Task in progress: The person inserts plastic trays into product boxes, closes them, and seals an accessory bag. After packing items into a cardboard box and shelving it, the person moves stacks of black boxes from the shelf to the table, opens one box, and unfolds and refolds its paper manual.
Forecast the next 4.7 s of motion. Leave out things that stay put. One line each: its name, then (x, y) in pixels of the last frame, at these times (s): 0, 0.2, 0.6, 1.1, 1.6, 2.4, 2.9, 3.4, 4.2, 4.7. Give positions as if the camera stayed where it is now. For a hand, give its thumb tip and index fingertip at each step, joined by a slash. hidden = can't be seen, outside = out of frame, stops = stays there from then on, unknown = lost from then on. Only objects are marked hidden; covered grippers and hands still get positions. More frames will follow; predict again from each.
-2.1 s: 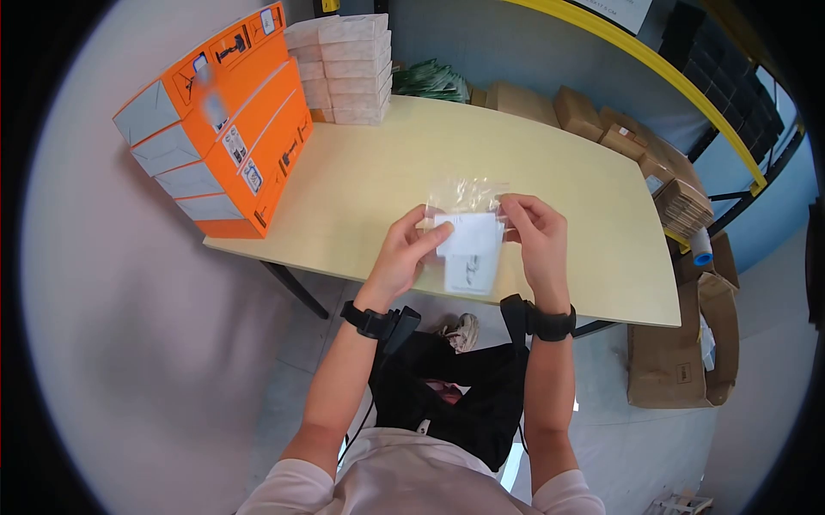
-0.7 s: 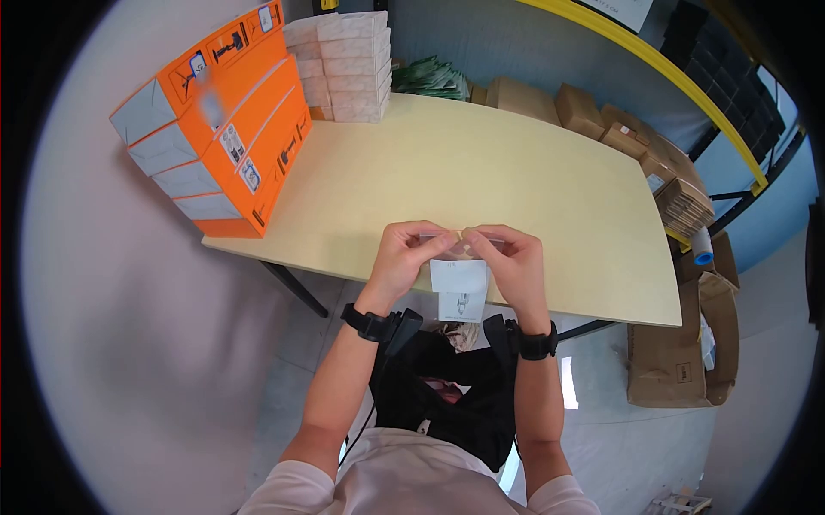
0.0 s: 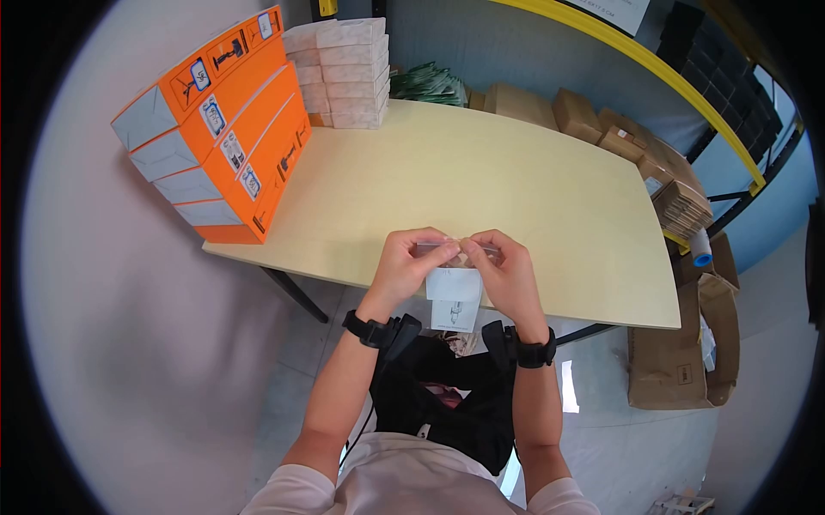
left hand: (452, 246)/(456, 246) (455, 247)/(458, 247) (454, 246)/(458, 244) (455, 246)/(460, 244) (453, 243)/(456, 242) (448, 237)/(454, 239) (442, 231)/(450, 239) (457, 249)/(459, 246) (449, 239)/(456, 240) (443, 231)/(457, 237)
right hand: (467, 244)/(466, 245) (467, 244)/(468, 246) (470, 244)/(473, 245) (478, 247)/(476, 244) (484, 243)/(478, 244) (483, 244)/(477, 243) (485, 242)/(477, 243) (473, 250)/(464, 250) (476, 246)/(468, 242) (491, 247)/(480, 241)

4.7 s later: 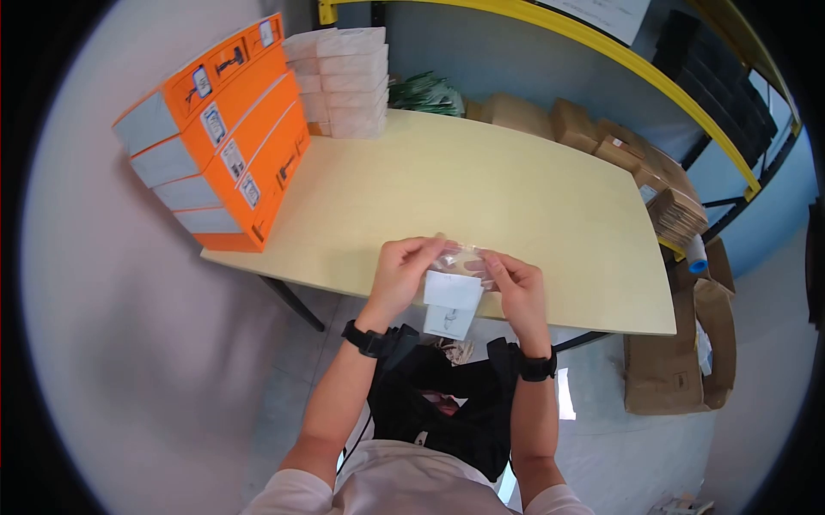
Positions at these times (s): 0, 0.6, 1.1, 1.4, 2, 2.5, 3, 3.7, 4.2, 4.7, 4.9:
clear accessory bag with white paper manual: (452, 291) (459, 287) (489, 252) (476, 273) (459, 288) (463, 282) (558, 238) (684, 94) (639, 49) (648, 55) (648, 55)
left hand: (441, 242)/(454, 248) (442, 241)/(452, 235) (460, 272)/(460, 268) (449, 257)/(452, 256) (446, 255)/(455, 231) (416, 220)/(453, 222) (425, 222)/(454, 225) (450, 249)/(458, 240) (451, 263)/(457, 251) (454, 260)/(461, 250) (451, 265)/(455, 253)
right hand: (488, 258)/(476, 252) (496, 254)/(481, 251) (546, 247)/(530, 233) (515, 283)/(514, 259) (509, 315)/(478, 294) (498, 290)/(489, 278) (575, 261)/(576, 241) (692, 114)/(690, 99) (646, 55)/(648, 44) (633, 253)/(635, 236) (610, 312)/(615, 295)

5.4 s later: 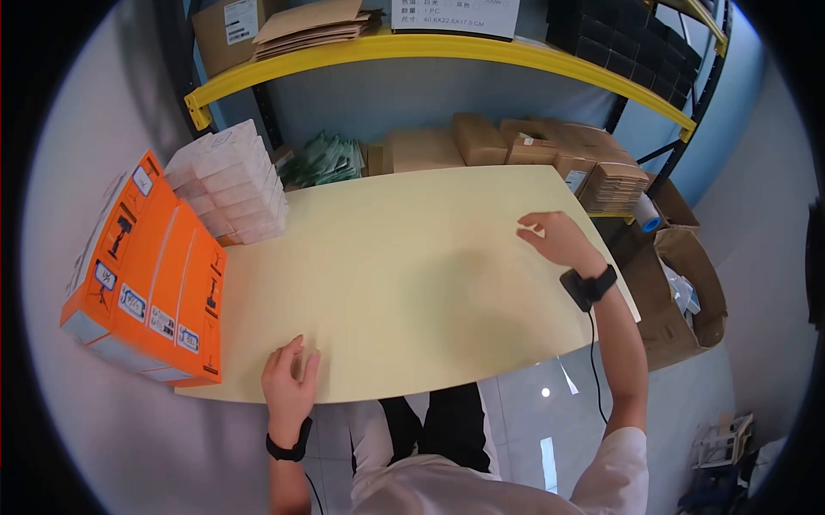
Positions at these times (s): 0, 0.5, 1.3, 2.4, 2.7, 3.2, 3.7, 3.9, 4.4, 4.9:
flat brown cardboard sheet: (423, 149) (423, 149) (419, 145) (423, 143) (429, 134) (448, 115) (417, 148) stops
right hand: (522, 233)/(523, 224) (456, 162)/(468, 164) (396, 176)/(413, 171) (408, 154)/(410, 155) (427, 121)/(435, 122) (449, 104)/(454, 107) (392, 168)/(402, 166) (358, 154)/(377, 150) (285, 146)/(307, 147) (327, 147)/(328, 155)

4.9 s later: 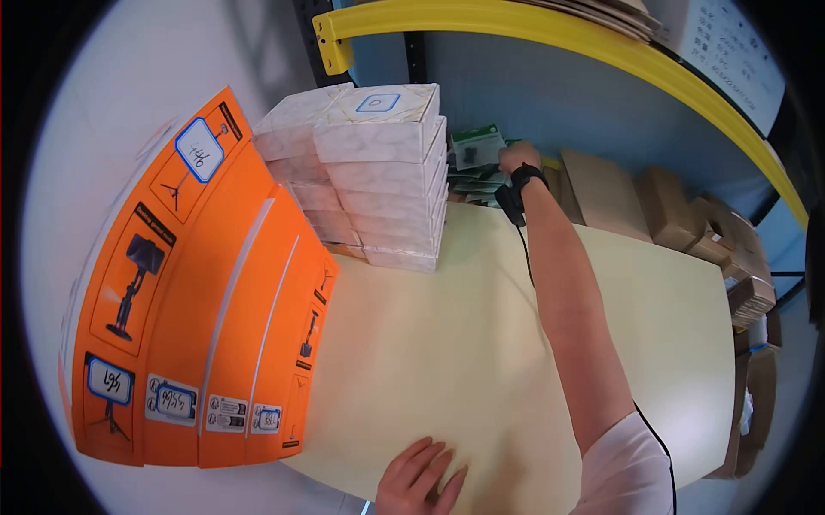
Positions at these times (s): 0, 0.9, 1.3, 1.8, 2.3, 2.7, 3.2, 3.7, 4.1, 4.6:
green and white USB-C cable pouch: (481, 149) (605, 351) (614, 386) (605, 390) (602, 387) (599, 385) (614, 374) (646, 318) (507, 129) hidden
left hand: (456, 476)/(450, 454) (577, 391)/(575, 393) (567, 429)/(556, 431) (561, 427)/(559, 426) (563, 420)/(563, 414) (566, 414)/(566, 405) (564, 439)/(605, 387) (592, 347)/(625, 316) (487, 145)/(493, 134) (438, 145)/(432, 140)
right hand: (503, 153)/(502, 163) (633, 388)/(618, 367) (615, 426)/(598, 407) (610, 424)/(591, 410) (606, 424)/(591, 408) (601, 419)/(587, 403) (615, 396)/(590, 391) (630, 388)/(602, 370) (556, 435)/(563, 402) (546, 434)/(557, 398)

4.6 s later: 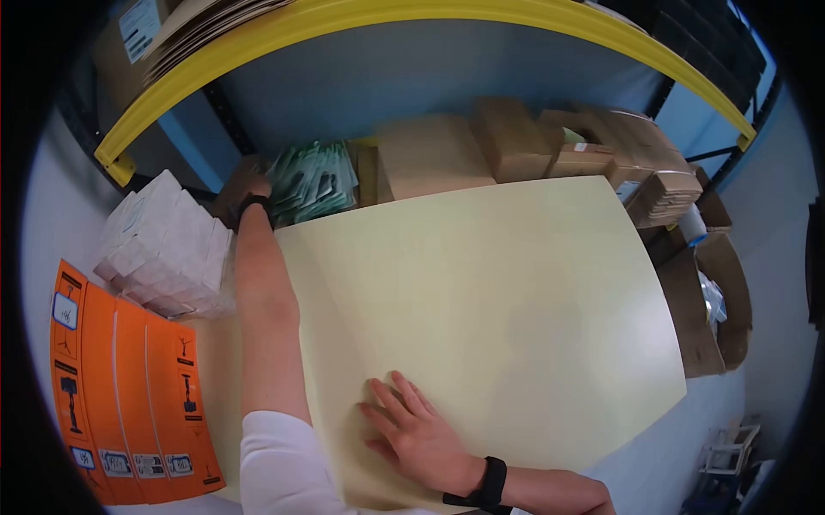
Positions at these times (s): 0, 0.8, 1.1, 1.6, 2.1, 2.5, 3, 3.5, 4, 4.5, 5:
small cardboard box with handwriting: (576, 144) (576, 144) (576, 144) (576, 144) (576, 144) (576, 144) (577, 149) (574, 148) (570, 144) (610, 133) (628, 225)
folded yellowish paper sheet: (574, 136) (574, 136) (574, 136) (574, 136) (574, 136) (574, 136) (578, 150) (577, 148) (572, 140) (631, 108) (660, 182)
left hand: (258, 174)/(255, 170) (362, 238)/(352, 207) (345, 320)/(333, 277) (350, 313)/(323, 272) (346, 310)/(320, 271) stops
right hand: (373, 440)/(368, 404) (382, 427)/(386, 411) (385, 412)/(392, 402) (400, 411)/(401, 388) (475, 307)/(484, 302) (591, 159)/(591, 139) (593, 178)/(590, 175) (585, 175)/(583, 166) (577, 154)/(578, 157) (636, 139)/(634, 143) (661, 219)/(668, 215)

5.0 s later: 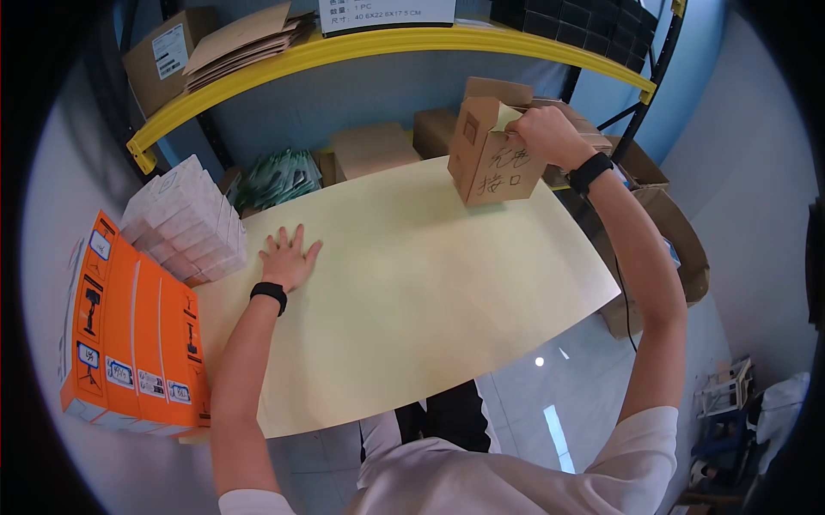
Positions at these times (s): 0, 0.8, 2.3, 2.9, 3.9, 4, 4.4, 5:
small cardboard box with handwriting: (498, 152) (477, 235) (485, 280) (478, 271) (483, 267) (483, 266) (476, 263) (472, 265)
folded yellowish paper sheet: (507, 117) (483, 217) (454, 289) (457, 280) (453, 282) (453, 281) (440, 282) (428, 283)
right hand: (513, 138)/(520, 136) (475, 290)/(476, 275) (503, 294)/(495, 275) (503, 290)/(492, 276) (471, 236)/(465, 242) (471, 236)/(464, 241) (474, 238)/(477, 235) (502, 243)/(508, 261)

